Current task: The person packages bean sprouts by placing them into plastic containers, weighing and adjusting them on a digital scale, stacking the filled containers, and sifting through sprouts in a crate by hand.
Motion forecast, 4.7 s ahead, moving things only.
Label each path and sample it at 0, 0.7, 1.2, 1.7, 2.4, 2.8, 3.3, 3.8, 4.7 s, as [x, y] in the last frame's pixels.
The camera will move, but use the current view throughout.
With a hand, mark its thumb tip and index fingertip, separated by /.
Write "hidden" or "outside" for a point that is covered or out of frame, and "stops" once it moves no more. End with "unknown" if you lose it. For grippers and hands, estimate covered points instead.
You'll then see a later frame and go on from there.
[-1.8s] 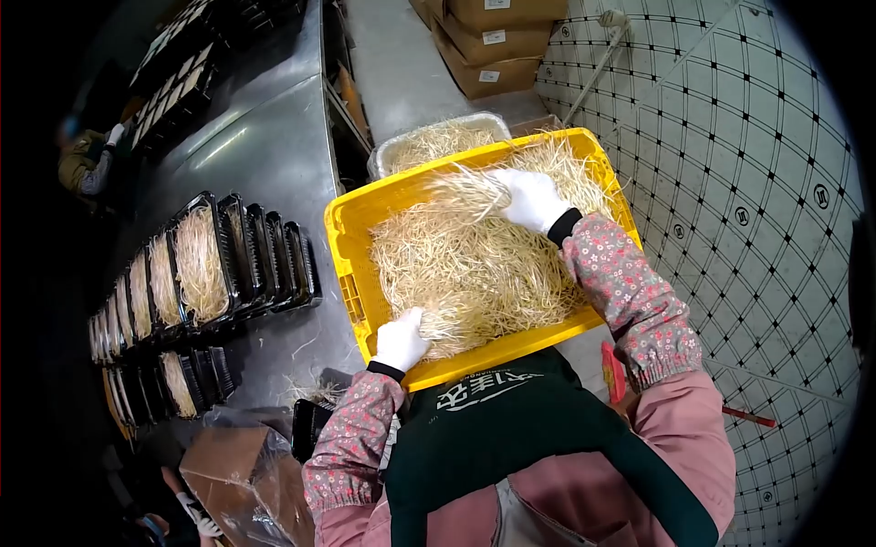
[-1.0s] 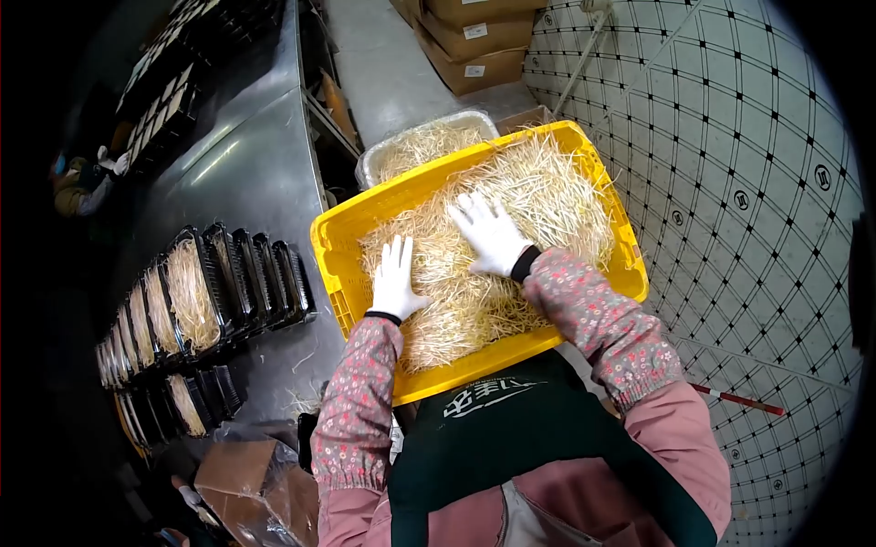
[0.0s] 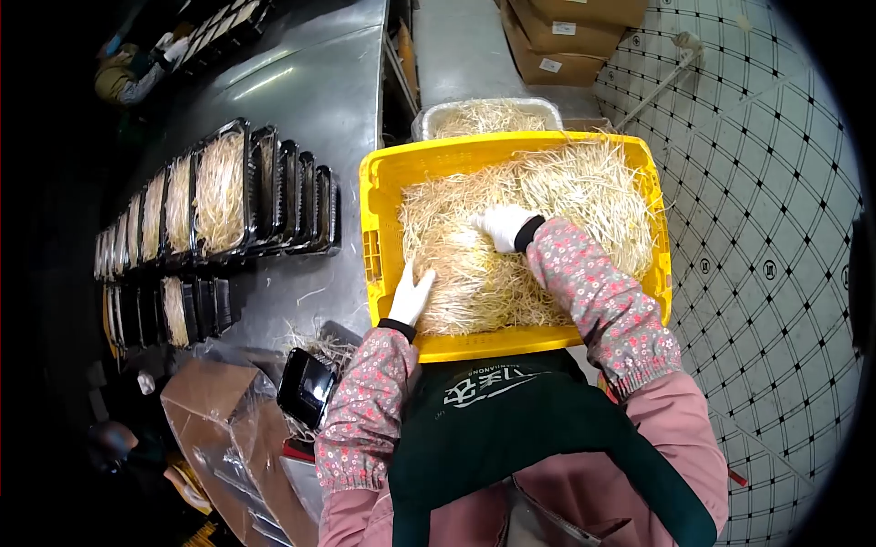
black plastic tray: [308, 387] [291, 409] [306, 383] [310, 403] [304, 523] [317, 535] [310, 525] [311, 532] [311, 532]
handful of bean sprouts: [463, 253] [439, 286] [439, 282] [420, 289] [303, 541] [305, 521] [307, 528] stops
left hand: [438, 274]/[419, 256] [288, 368]/[289, 349] [297, 416]/[292, 422] [290, 424]/[287, 422] [312, 513]/[301, 507] [317, 520]/[296, 518] [315, 515]/[299, 513] [314, 541]/[299, 542] outside
right hand: [489, 237]/[473, 221] [465, 299]/[452, 248] [464, 280]/[461, 256] [453, 289]/[435, 240] [311, 515]/[292, 517] [334, 520]/[312, 517] [311, 496]/[299, 493] [278, 439]/[271, 434] [282, 528]/[278, 526]

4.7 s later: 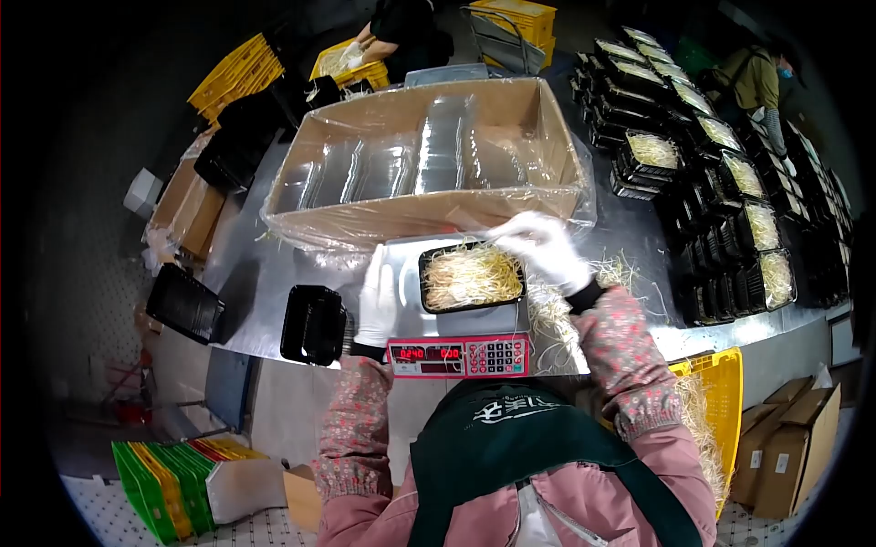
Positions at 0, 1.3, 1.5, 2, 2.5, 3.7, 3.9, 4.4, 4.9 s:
black plastic tray: [471, 276] [479, 264] [481, 265] [489, 269] [484, 270] [468, 281] [470, 280] [463, 280] [463, 270]
clear plastic lid: hidden [520, 163] [546, 155] [473, 231] [482, 268] [467, 278] [469, 279] [463, 279] [463, 269]
handful of bean sprouts: [471, 276] [489, 263] [494, 264] [489, 270] [484, 272] [468, 281] [470, 280] [464, 282] [463, 272]
left hand: [387, 269]/[381, 248] [491, 288]/[475, 244] [492, 291]/[477, 242] [383, 233]/[405, 221] [436, 242]/[421, 231] [418, 264]/[425, 259] [418, 266]/[418, 260] [418, 303]/[420, 303] [424, 306]/[424, 309]
right hand: [508, 243]/[504, 235] [541, 165]/[544, 159] [576, 141]/[574, 132] [529, 213]/[521, 194] [490, 284]/[504, 242] [484, 241]/[487, 245] [490, 239]/[496, 247] [512, 284]/[516, 283] [509, 283]/[517, 285]

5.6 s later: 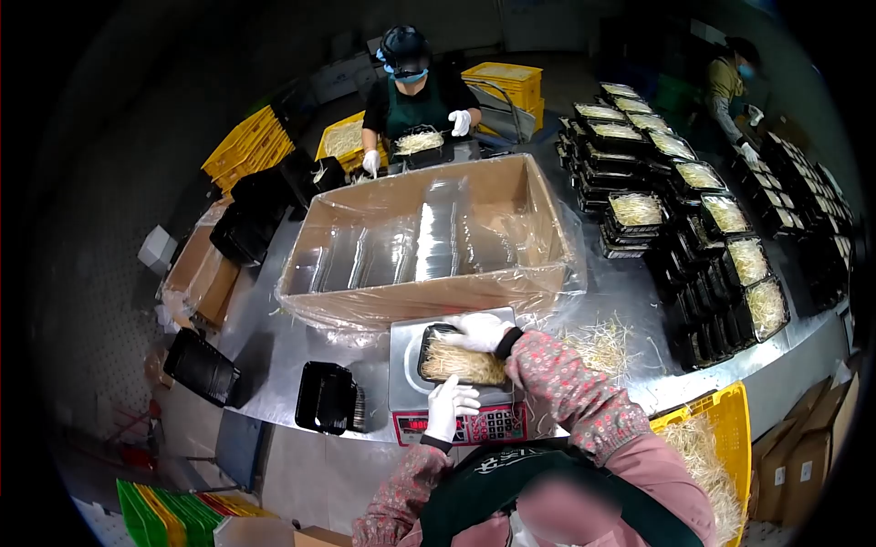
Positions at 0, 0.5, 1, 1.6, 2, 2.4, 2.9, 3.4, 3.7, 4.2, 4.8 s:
black plastic tray: [463, 356] [583, 296] [644, 195] stops
black plastic tray: [323, 397] [323, 397] [323, 397] [323, 395] [297, 370] [609, 353] [629, 379] [645, 374] stops
clear plastic lid: [463, 354] [583, 295] [645, 192] stops
handful of bean sprouts: [463, 360] [582, 297] [644, 193] stops
left hand: [452, 376]/[468, 386] [416, 366]/[421, 367] [399, 378]/[398, 377] [333, 397]/[332, 398] [304, 375]/[301, 390] [577, 369]/[586, 362] [653, 400]/[662, 389] [684, 444]/[685, 441] [689, 440]/[689, 438] [691, 446]/[702, 432] [699, 450]/[714, 431]
right hand: [443, 341]/[448, 323] [601, 278]/[603, 271] [653, 198]/[660, 206] [624, 318]/[620, 316] [610, 355]/[607, 353] [579, 458]/[581, 452] [698, 529]/[717, 539] [711, 513]/[736, 505] [735, 523]/[752, 512] [709, 497]/[729, 480] [714, 464]/[730, 459]

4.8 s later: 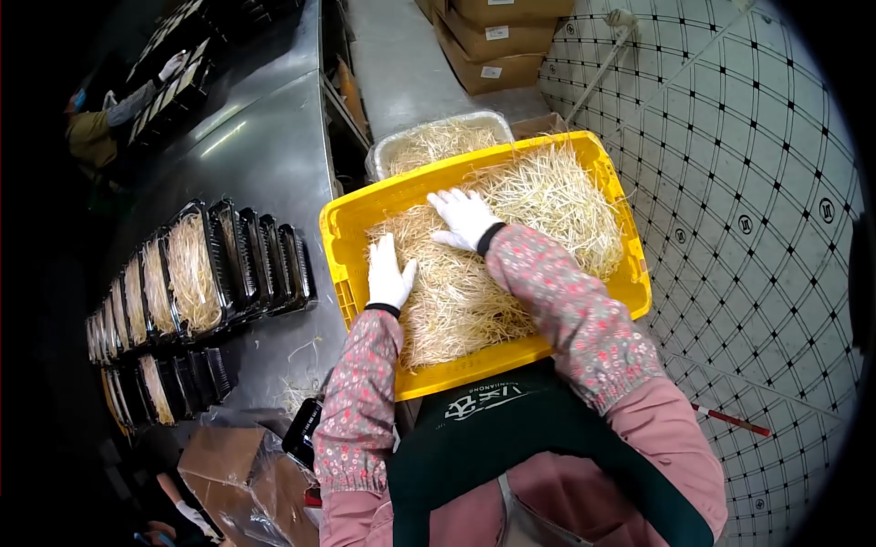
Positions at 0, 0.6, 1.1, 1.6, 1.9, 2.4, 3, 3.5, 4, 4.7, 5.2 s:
black plastic tray: [305, 432] [305, 432] [305, 432] [305, 432] [305, 432] [305, 432] [305, 432] [305, 432] [313, 438] [321, 421] [331, 455]
handful of bean sprouts: hidden hidden hidden hidden hidden hidden hidden hidden hidden [417, 315] [413, 271]
left hand: [416, 266]/[391, 240] [447, 339]/[424, 301] [430, 343]/[435, 314] [439, 322]/[420, 268] [428, 331]/[424, 302] [439, 320]/[416, 265] [434, 318]/[426, 291] [375, 354]/[371, 333] [276, 457]/[262, 452] [313, 446]/[312, 447] [320, 488]/[320, 489]
right hand: [436, 243]/[434, 205] [477, 301]/[462, 279] [450, 266]/[439, 243] [468, 286]/[459, 259] [498, 234]/[494, 223] [478, 294]/[448, 232] [481, 209]/[475, 199] [429, 301]/[411, 250] [435, 303]/[411, 249] [449, 334]/[412, 275] [451, 289]/[413, 228]

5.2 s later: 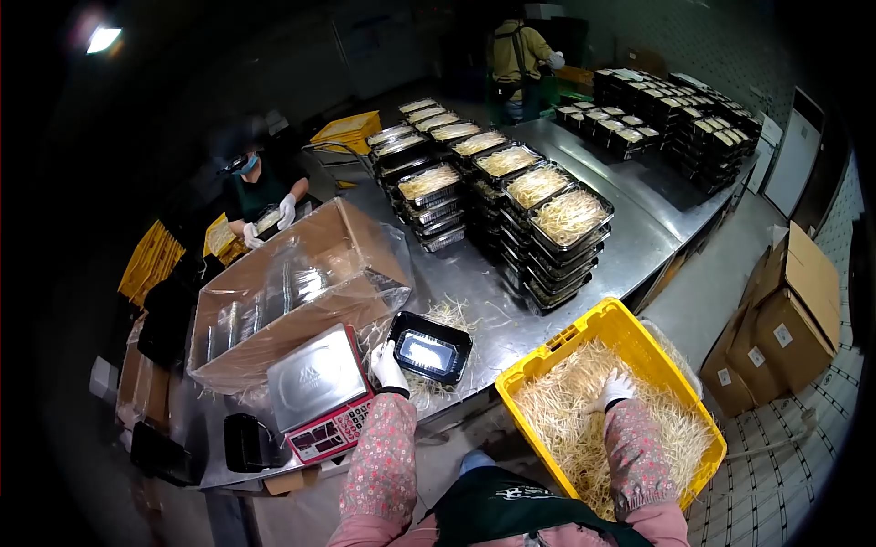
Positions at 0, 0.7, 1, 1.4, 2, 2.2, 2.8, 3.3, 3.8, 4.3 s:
black plastic tray: [430, 349] [413, 356] [372, 347] [303, 374] [302, 369] [301, 372] [301, 366] [297, 368] [290, 373] [301, 367]
handful of bean sprouts: [591, 380] [574, 388] [446, 354] [298, 376] [302, 371] [307, 373] [310, 363] [298, 368] [295, 367] [310, 362]
left hand: [391, 340]/[389, 341] [374, 353]/[367, 342] [383, 352]/[362, 327] [290, 381]/[287, 367] [296, 378]/[284, 355] [297, 377]/[289, 356] [300, 376]/[289, 358] [242, 387]/[237, 376] [299, 370]/[285, 350] [318, 377]/[298, 353]
right hand: [588, 412]/[620, 367] [571, 407]/[591, 378] [468, 368]/[470, 348] [306, 381]/[297, 366] [303, 394]/[290, 364] [326, 378]/[317, 349] [328, 344]/[332, 341] [397, 334]/[401, 325] [312, 385]/[288, 346] [327, 346]/[330, 343]

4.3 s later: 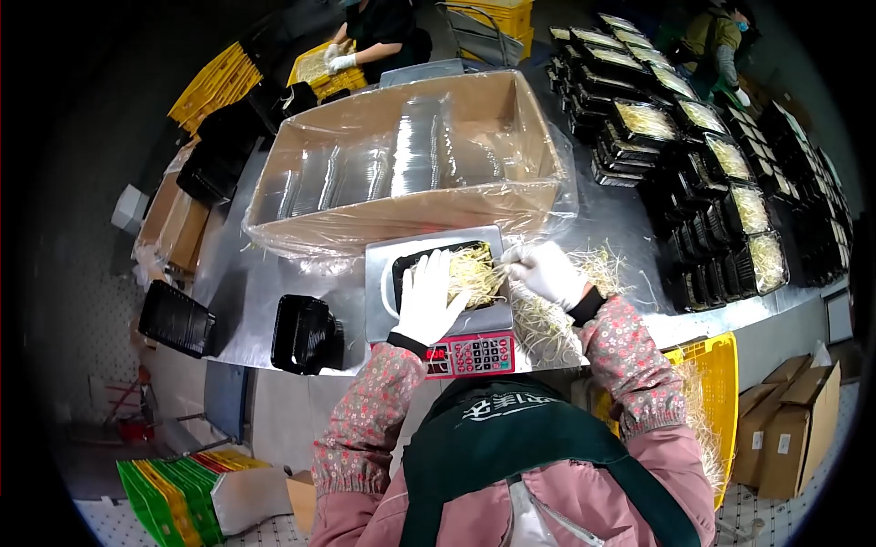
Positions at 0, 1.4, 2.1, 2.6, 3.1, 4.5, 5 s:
clear plastic lid: hidden hidden [481, 167] [435, 236] [467, 270] [434, 264] [476, 270]
left hand: [464, 297]/[446, 256] [457, 292]/[452, 256] [446, 284]/[424, 249] [295, 261]/[348, 243] [442, 299]/[419, 254] [332, 296]/[328, 281] [442, 297]/[425, 260]
right hand: [508, 270]/[508, 264] [433, 291]/[460, 250] [506, 154]/[513, 160] [494, 216]/[476, 205] [520, 260]/[511, 236] [513, 274]/[511, 266] [530, 272]/[528, 237]

